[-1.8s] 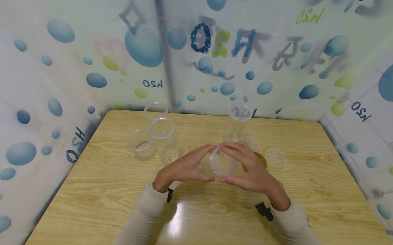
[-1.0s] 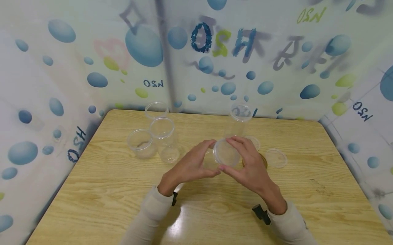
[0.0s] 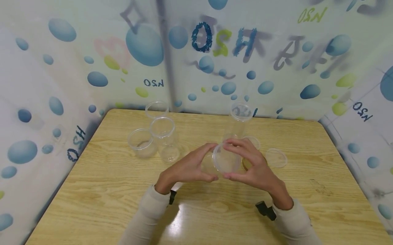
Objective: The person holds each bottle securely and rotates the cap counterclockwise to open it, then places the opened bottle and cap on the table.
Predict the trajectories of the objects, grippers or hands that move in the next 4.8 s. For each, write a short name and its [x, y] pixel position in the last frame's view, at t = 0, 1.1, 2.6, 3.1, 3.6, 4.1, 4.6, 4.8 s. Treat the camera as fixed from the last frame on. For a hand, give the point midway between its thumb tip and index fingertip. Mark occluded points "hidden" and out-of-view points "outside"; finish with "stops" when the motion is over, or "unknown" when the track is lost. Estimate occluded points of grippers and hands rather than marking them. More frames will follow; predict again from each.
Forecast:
translucent round plastic lid: [227, 159] [229, 152] [227, 151] [227, 151] [226, 150] [227, 151] [230, 152] [230, 152]
right hand: [221, 162] [220, 150] [226, 149] [221, 154] [221, 155] [225, 157] [224, 152] [223, 153]

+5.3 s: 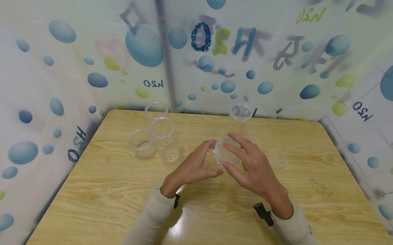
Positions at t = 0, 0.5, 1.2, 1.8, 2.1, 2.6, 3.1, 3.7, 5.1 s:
clear plastic jar: [217, 157] [217, 157] [219, 158] [219, 157] [218, 155] [215, 149] [206, 141] [196, 136] [192, 133]
translucent round plastic lid: [228, 152] [228, 153] [230, 153] [231, 152] [233, 150] [239, 142] [256, 135] [267, 134] [276, 143]
left hand: [218, 157] [218, 157] [219, 157] [219, 157] [216, 155] [213, 148] [205, 138] [194, 133] [190, 131]
right hand: [220, 154] [221, 158] [223, 153] [223, 153] [227, 150] [234, 141] [253, 133] [264, 133] [277, 141]

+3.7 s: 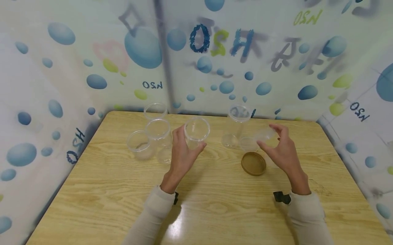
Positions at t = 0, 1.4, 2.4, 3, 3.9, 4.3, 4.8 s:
translucent round plastic lid: [265, 135] [274, 144] stops
left hand: [193, 134] [189, 132] [189, 130] [218, 136] [229, 123] [234, 124] [231, 126]
right hand: [263, 134] [275, 141] [273, 143] stops

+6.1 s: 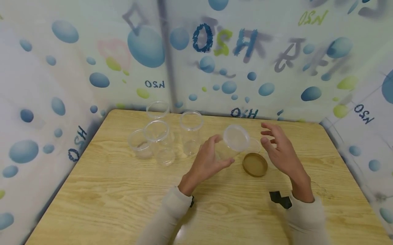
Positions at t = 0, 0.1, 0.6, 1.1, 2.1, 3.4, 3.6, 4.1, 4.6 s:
clear plastic jar: [227, 148] [227, 147] [229, 150] [227, 155] [222, 162] [225, 157] stops
translucent round plastic lid: [236, 138] [237, 137] [242, 141] [242, 149] [237, 157] [238, 149] stops
left hand: [224, 148] [224, 147] [224, 150] [222, 155] [220, 162] [225, 159] stops
right hand: [258, 129] [251, 131] [237, 142] [234, 150] [229, 159] [230, 151] [231, 152] stops

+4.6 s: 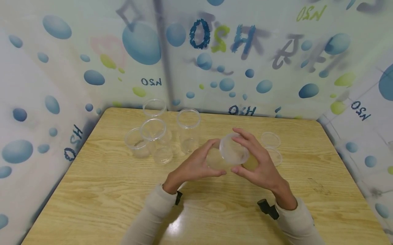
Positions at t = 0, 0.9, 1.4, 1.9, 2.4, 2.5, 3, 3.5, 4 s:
right hand: [229, 153] [229, 151] [228, 154] [230, 148] [227, 147] [228, 148] [230, 151] [230, 149] [230, 145]

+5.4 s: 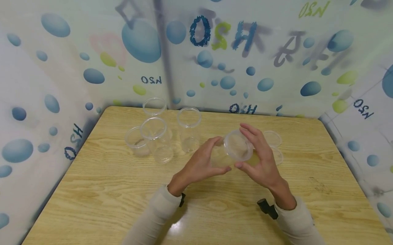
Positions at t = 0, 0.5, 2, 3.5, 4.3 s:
clear plastic jar: [225, 152] [225, 151] [225, 152] [221, 151] [217, 151]
translucent round plastic lid: [238, 146] [238, 144] [240, 145] [255, 130] [238, 142]
right hand: [235, 145] [230, 146] [231, 146] [250, 127] [231, 141]

